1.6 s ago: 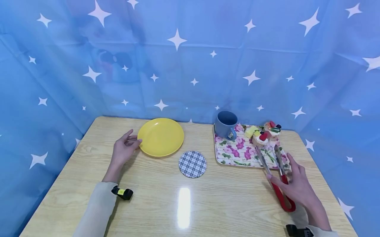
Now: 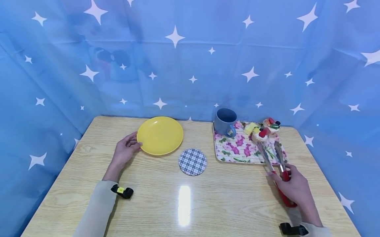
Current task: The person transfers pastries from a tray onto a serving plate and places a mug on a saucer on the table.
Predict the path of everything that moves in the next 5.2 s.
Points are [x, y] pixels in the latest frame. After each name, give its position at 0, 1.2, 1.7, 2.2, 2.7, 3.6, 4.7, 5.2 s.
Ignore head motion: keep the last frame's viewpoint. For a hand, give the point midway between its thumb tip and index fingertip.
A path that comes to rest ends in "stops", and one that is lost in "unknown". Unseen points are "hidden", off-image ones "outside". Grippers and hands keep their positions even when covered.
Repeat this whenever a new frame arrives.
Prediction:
metal tongs with red handles: [277, 172] [280, 158] [278, 155] [277, 153] [275, 152] [274, 153] [273, 148] [268, 148]
cream pastry with red berry and yellow fruit: [259, 136] [259, 136] [259, 136] [259, 136] [261, 134] [262, 134] [258, 129] [252, 127]
right hand: [284, 168] [286, 159] [283, 156] [281, 154] [279, 153] [279, 153] [276, 149] [272, 148]

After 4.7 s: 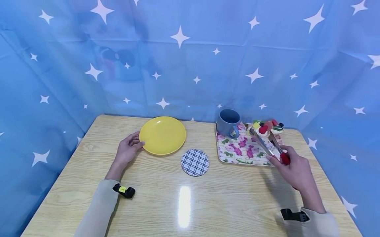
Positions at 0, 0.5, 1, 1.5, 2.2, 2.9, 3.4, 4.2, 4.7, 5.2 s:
metal tongs with red handles: [276, 150] [272, 149] [267, 147] [259, 146] [247, 142] [235, 140] [226, 138] [213, 137] [206, 137] [200, 137]
cream pastry with red berry and yellow fruit: [261, 130] [256, 128] [251, 126] [242, 125] [230, 122] [219, 122] [209, 121] [196, 121] [190, 122] [184, 122]
right hand: [279, 151] [276, 150] [270, 149] [262, 148] [250, 144] [238, 143] [229, 141] [216, 139] [209, 139] [203, 139]

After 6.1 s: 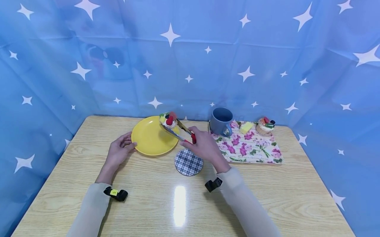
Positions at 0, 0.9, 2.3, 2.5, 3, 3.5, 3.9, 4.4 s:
metal tongs with red handles: [186, 134] [178, 133] [171, 130] [170, 130] [169, 130] [168, 131] [168, 131] [172, 132]
cream pastry with red berry and yellow fruit: [169, 121] [162, 121] [156, 120] [155, 120] [154, 121] stops
right hand: [188, 136] [181, 134] [174, 131] [173, 132] [171, 132] [171, 133] [172, 133] [175, 134]

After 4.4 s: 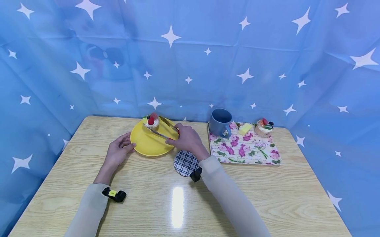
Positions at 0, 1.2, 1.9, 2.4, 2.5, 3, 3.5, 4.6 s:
metal tongs with red handles: [172, 133] [181, 138] [190, 139] [199, 138] [202, 138] [210, 136] [220, 135] [241, 133]
right hand: [174, 135] [185, 142] [194, 142] [203, 142] [205, 141] [213, 140] [222, 139] [243, 135]

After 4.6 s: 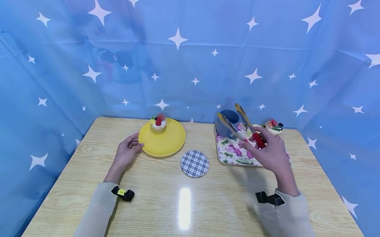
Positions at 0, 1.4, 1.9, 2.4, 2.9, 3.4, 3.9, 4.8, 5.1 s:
metal tongs with red handles: [249, 134] [274, 134] [282, 135] [288, 138] [291, 139] [291, 142] [290, 143] [285, 145] [284, 145]
right hand: [251, 136] [278, 134] [286, 134] [294, 135] [296, 138] [296, 143] [296, 145] [292, 146] [290, 146]

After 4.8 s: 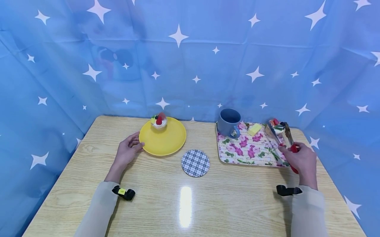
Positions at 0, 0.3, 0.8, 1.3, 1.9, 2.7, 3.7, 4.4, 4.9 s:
metal tongs with red handles: [287, 145] [286, 145] [285, 145] [285, 145] [286, 143] [286, 140] [282, 136] [277, 134] [273, 132]
cream pastry with green leaf and dark berry: [275, 128] [276, 128] [277, 127] [277, 127] [278, 125] [277, 121] [271, 116] [266, 112] [261, 110]
right hand: [294, 145] [292, 146] [292, 145] [291, 145] [292, 144] [292, 141] [287, 137] [282, 134] [277, 133]

